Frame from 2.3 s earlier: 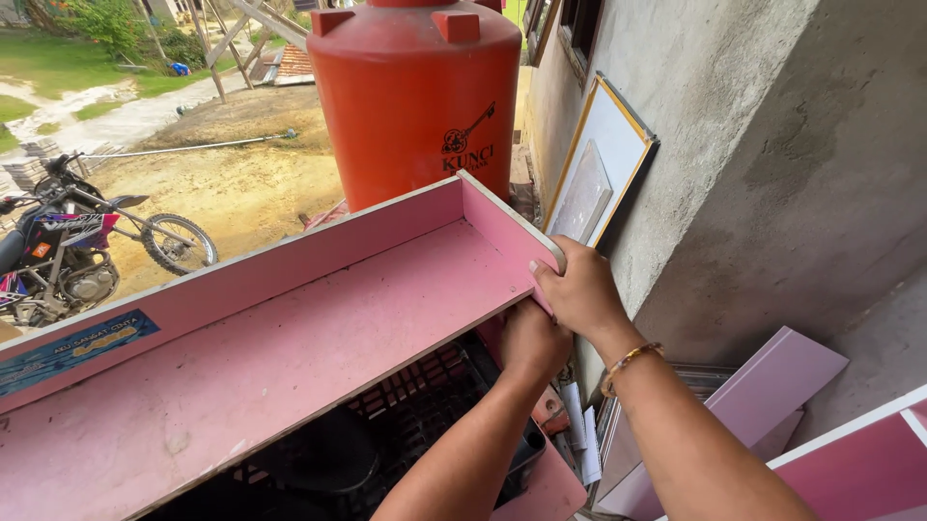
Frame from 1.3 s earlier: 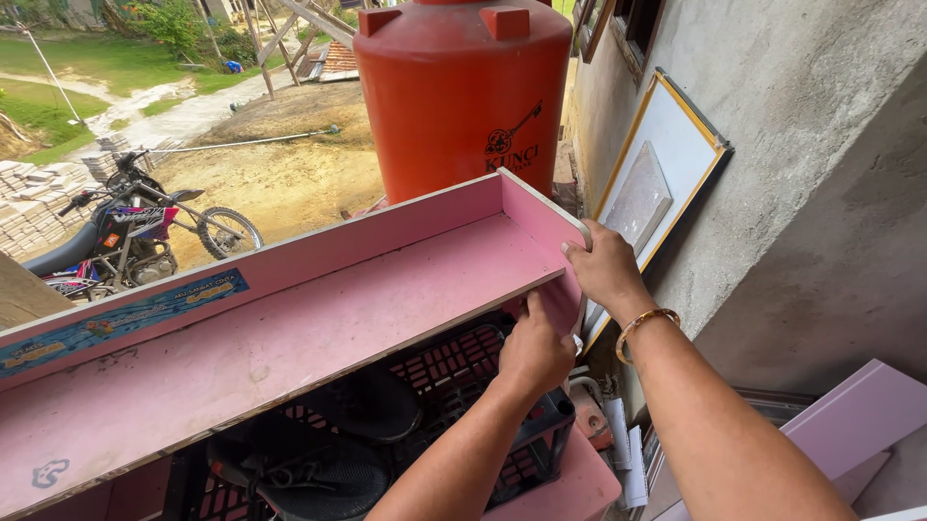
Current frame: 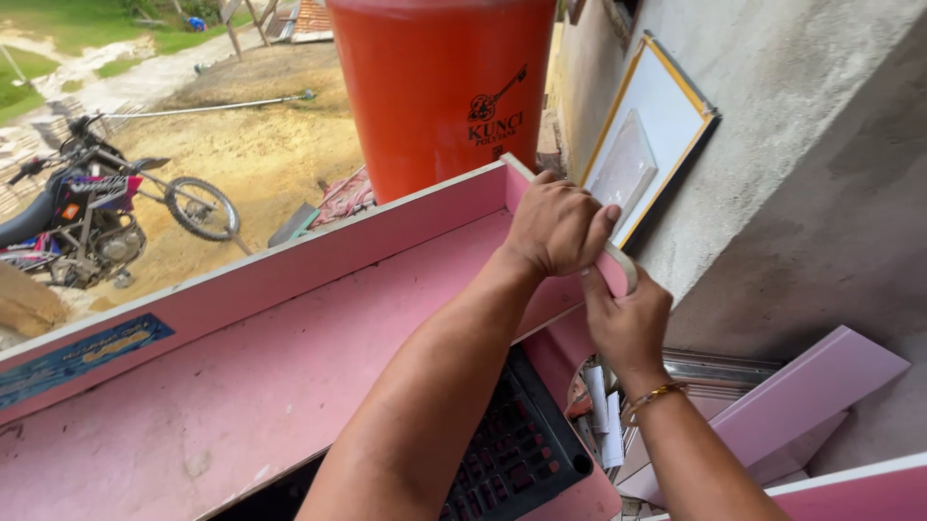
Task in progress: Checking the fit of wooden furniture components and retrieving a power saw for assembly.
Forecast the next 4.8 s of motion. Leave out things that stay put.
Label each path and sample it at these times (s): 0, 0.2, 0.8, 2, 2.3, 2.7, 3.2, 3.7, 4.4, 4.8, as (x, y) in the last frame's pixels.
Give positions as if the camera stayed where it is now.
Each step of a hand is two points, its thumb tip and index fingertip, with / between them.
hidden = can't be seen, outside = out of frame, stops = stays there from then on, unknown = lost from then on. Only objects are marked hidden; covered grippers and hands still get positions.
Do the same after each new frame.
pink wooden desk cabinet: (275, 362) (263, 366) (294, 350) (317, 363) (379, 343) (227, 377) stops
left hand: (611, 211)/(587, 236) (608, 204)/(582, 231) (600, 205)/(571, 226) (646, 171)/(617, 124) (415, 192)/(389, 146) (84, 363)/(31, 309) outside unknown
right hand: (582, 262)/(594, 254) (580, 260)/(594, 261) (593, 267)/(604, 286) (654, 240)/(674, 238) (616, 223)/(658, 196) (516, 241)/(572, 170) outside unknown

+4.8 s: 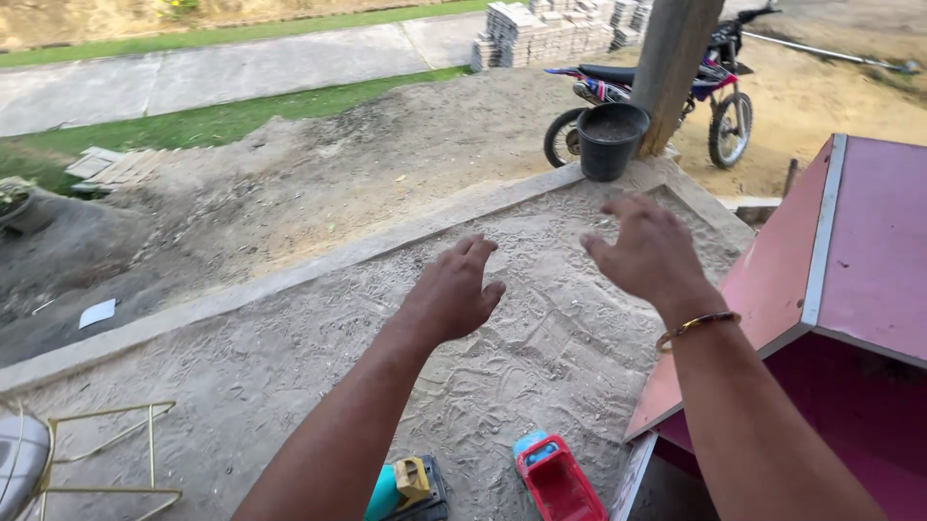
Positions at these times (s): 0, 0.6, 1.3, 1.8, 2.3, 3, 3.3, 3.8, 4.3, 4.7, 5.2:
left hand: (500, 288)/(489, 244) (569, 163)/(575, 131) (659, 123)/(681, 106) (752, 120)/(783, 113) (865, 136)/(905, 133) outside outside outside outside outside outside
right hand: (580, 243)/(604, 212) (683, 149)/(724, 131) (727, 109)/(764, 103) (823, 98)/(860, 101) (891, 135)/outside outside outside outside outside outside outside

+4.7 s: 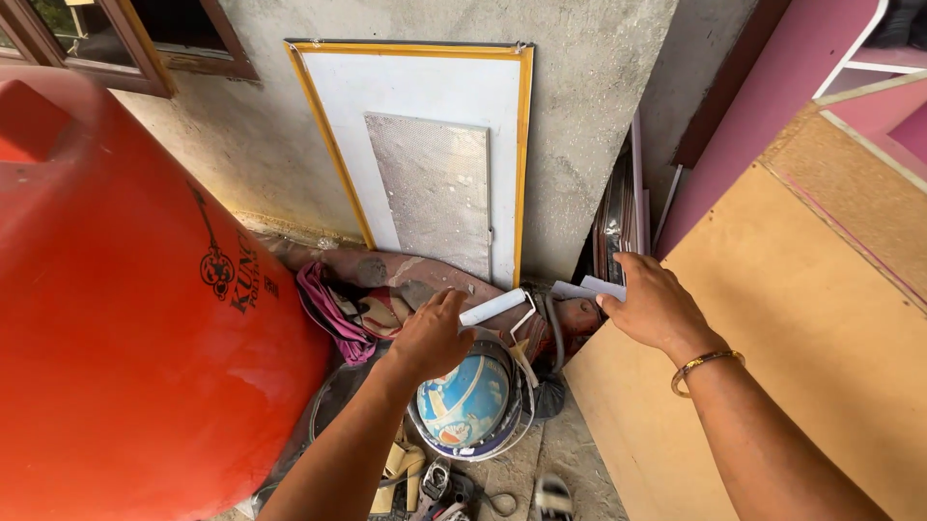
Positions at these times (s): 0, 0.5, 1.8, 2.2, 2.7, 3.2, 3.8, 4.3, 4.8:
pale blue paint roller: (500, 308) (500, 308) (473, 258) (455, 253) (463, 259) stops
rolled reddish rug: (413, 279) (413, 279) (413, 279) (413, 279) (413, 279) (413, 279) (432, 291) stops
orange chainsaw: (577, 318) (577, 318) (577, 318) (577, 318) (585, 309) (586, 309) (588, 310) (582, 303) (552, 314)
left hand: (471, 333)/(463, 294) (487, 280)/(481, 257) (470, 283)/(459, 262) (463, 283)/(453, 264) (502, 305)/(492, 291) (506, 313)/(497, 298) (539, 316)/(538, 312) (533, 320)/(532, 311) (523, 320)/(525, 314)
right hand: (604, 296)/(625, 253) (568, 255)/(583, 225) (475, 269)/(482, 270) (519, 276)/(527, 274) (547, 308)/(557, 315) (552, 300)/(558, 313) (554, 304)/(560, 313) (543, 292)/(544, 306) (533, 299)/(519, 314)

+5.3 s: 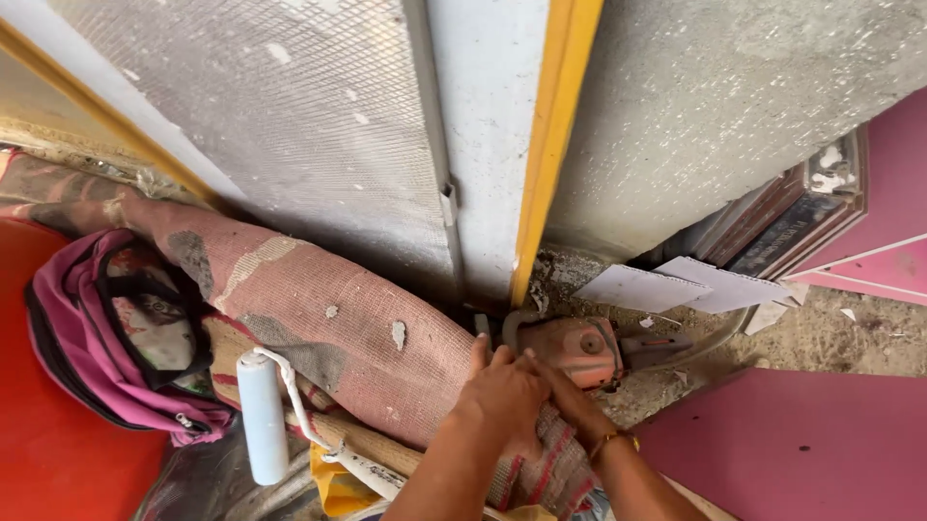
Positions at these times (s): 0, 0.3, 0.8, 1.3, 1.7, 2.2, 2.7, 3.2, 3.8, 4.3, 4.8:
rolled reddish rug: (326, 318) (326, 313) (334, 323) (329, 331) (310, 341) (332, 329) (345, 333) (318, 326) (314, 330) stops
orange chainsaw: (575, 352) (563, 354) (546, 360) (572, 364) (583, 363) (572, 367) (578, 374) (582, 353) (584, 353) (595, 360) (584, 343)
left hand: (531, 467)/(533, 401) (532, 471)/(543, 403) (526, 453)/(499, 334) (490, 450)/(514, 357) (487, 443)/(527, 355) (482, 443)/(515, 365) (500, 430)/(527, 356) (496, 436)/(524, 375) (494, 420)/(515, 374) (480, 464)/(506, 373) (481, 471)/(507, 418)
right hand: (528, 363)/(525, 358) (523, 379)/(517, 342) (612, 360)/(624, 333) (631, 391)/(625, 357) (643, 373)/(643, 362) (622, 388)/(625, 350) (575, 328)/(573, 330) (527, 364)/(520, 350) (513, 378)/(507, 373) (522, 350)/(535, 374) (499, 328)/(494, 361)

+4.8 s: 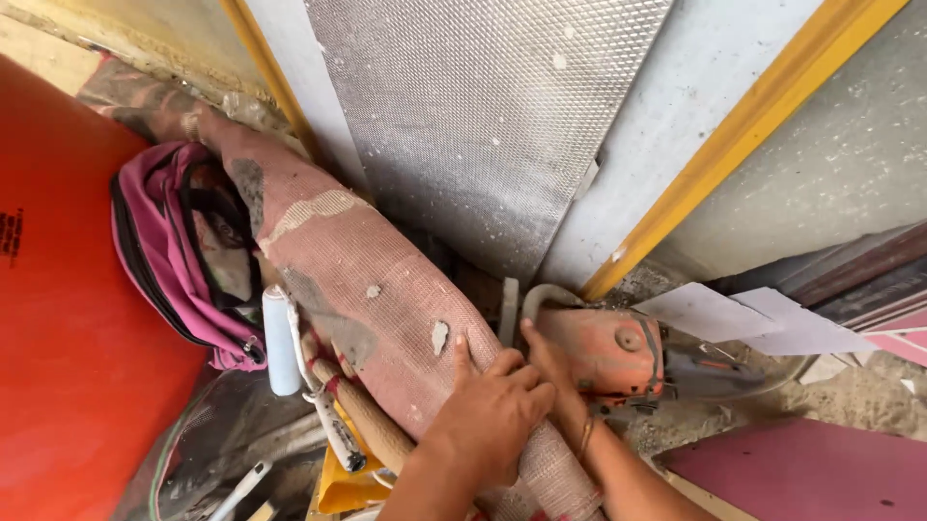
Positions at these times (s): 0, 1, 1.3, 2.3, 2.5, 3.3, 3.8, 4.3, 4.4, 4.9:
rolled reddish rug: (362, 289) (358, 285) (361, 280) (348, 307) (452, 306) stops
orange chainsaw: (608, 352) (573, 367) (573, 367) (562, 393) (572, 367) stops
left hand: (502, 450)/(535, 406) (497, 411)/(536, 351) (506, 426)/(547, 356) (490, 458)/(531, 392) (500, 503)/(543, 401) unknown
right hand: (527, 320)/(513, 353) (658, 410)/(645, 359) (649, 390)/(642, 366) (619, 429)/(629, 404) (622, 420)/(641, 379) unknown

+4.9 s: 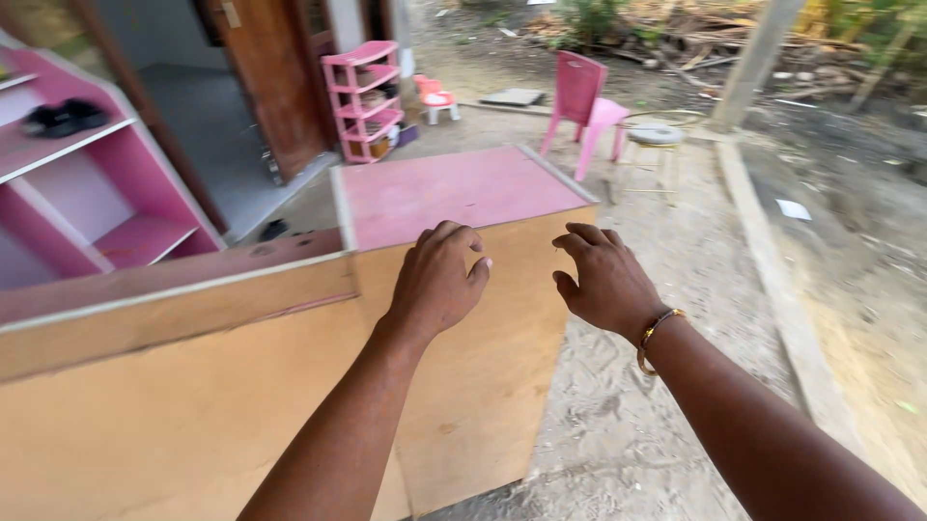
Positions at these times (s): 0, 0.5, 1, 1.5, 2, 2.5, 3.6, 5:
pink wooden desk cabinet: (319, 347) (319, 347) (319, 347) (335, 326) (324, 325) (342, 338) (356, 323) (341, 345)
left hand: (485, 263)/(474, 253) (562, 195)/(553, 179) (559, 175)/(542, 162) (578, 184)/(555, 173) (583, 179)/(560, 169) (573, 186)/(558, 178) (615, 177)/(598, 176) (600, 199)/(591, 213)
right hand: (562, 278)/(560, 240) (616, 206)/(623, 190) (561, 150)/(554, 159) (517, 150)/(510, 157) (517, 152)/(507, 158) (520, 148)/(503, 158) (545, 135)/(513, 151) (530, 158)/(494, 156)

